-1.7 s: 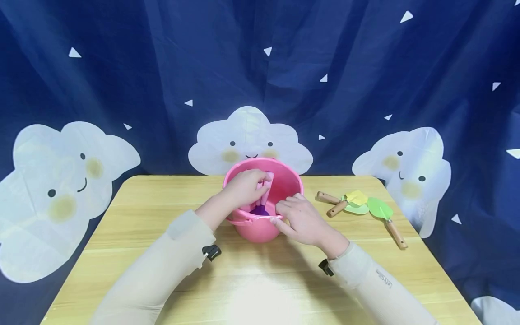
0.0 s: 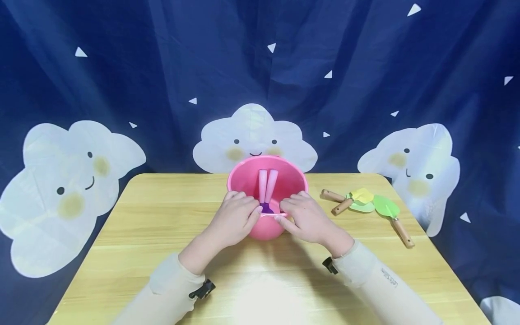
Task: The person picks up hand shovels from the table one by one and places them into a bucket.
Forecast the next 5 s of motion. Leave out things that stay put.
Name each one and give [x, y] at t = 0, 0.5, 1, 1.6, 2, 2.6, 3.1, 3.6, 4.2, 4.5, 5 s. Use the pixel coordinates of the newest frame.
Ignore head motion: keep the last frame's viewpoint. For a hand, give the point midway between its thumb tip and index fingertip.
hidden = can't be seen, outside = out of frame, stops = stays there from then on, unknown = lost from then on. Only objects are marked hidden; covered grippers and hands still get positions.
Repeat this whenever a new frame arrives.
right hand: [280, 219] [280, 219] [279, 221] [280, 216] [294, 205] [316, 196] [327, 195] [334, 197] [336, 205] [337, 207] [337, 212]

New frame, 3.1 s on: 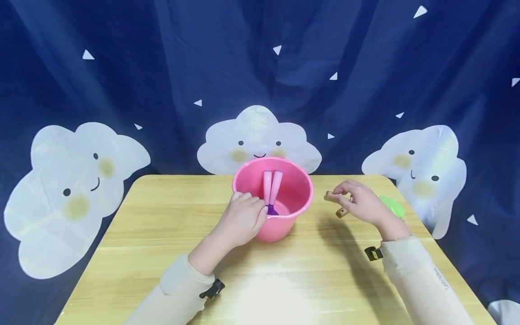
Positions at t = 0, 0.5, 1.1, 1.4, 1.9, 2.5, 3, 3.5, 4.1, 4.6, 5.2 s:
yellow shovel with wooden handle: [350, 207] [350, 207] [354, 204] [356, 203] [357, 201] [359, 201] [360, 201] [352, 203] [350, 199] [350, 195] [353, 189]
right hand: [333, 196] [339, 198] [340, 206] [342, 209] [342, 214] [341, 212] [342, 210] [345, 204] [348, 197] [346, 190] [348, 182]

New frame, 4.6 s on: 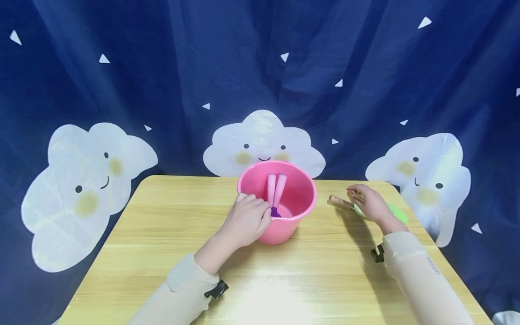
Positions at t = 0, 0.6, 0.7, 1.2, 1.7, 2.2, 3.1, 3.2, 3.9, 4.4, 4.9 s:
yellow shovel with wooden handle: [353, 196] [355, 190] [355, 190] [353, 189] [354, 188] [353, 188] [352, 188] [353, 187] [354, 181] [356, 176] [353, 168]
right hand: [350, 194] [351, 187] [351, 186] [350, 184] [351, 182] [351, 181] [352, 177] [353, 176] [356, 170] [358, 165] [355, 157]

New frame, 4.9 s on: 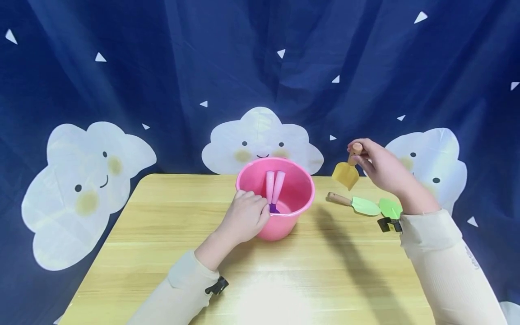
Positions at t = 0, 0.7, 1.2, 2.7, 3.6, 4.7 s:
yellow shovel with wooden handle: [350, 164] [345, 157] [336, 157] [306, 168] [301, 178] [293, 192]
right hand: [352, 153] [346, 146] [336, 147] [309, 158] [302, 170] [295, 185]

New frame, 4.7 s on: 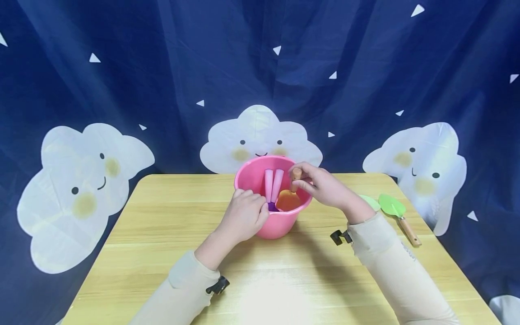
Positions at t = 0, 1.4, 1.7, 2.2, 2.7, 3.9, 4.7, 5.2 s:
yellow shovel with wooden handle: [292, 190] [287, 199] [287, 199] [283, 201] [281, 202] stops
right hand: [293, 184] [287, 190] [288, 190] [287, 188] [288, 188] [286, 185] [282, 187] [279, 188]

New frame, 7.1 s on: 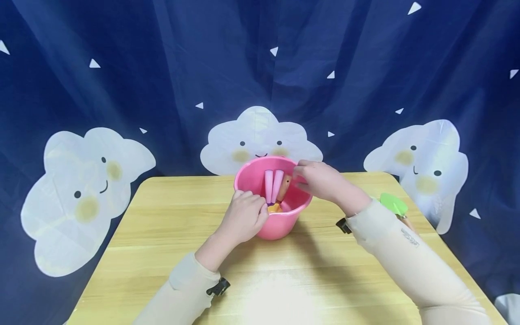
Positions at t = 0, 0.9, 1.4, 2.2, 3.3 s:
right hand: [294, 185] [321, 184] [329, 186] [331, 192] [333, 195]

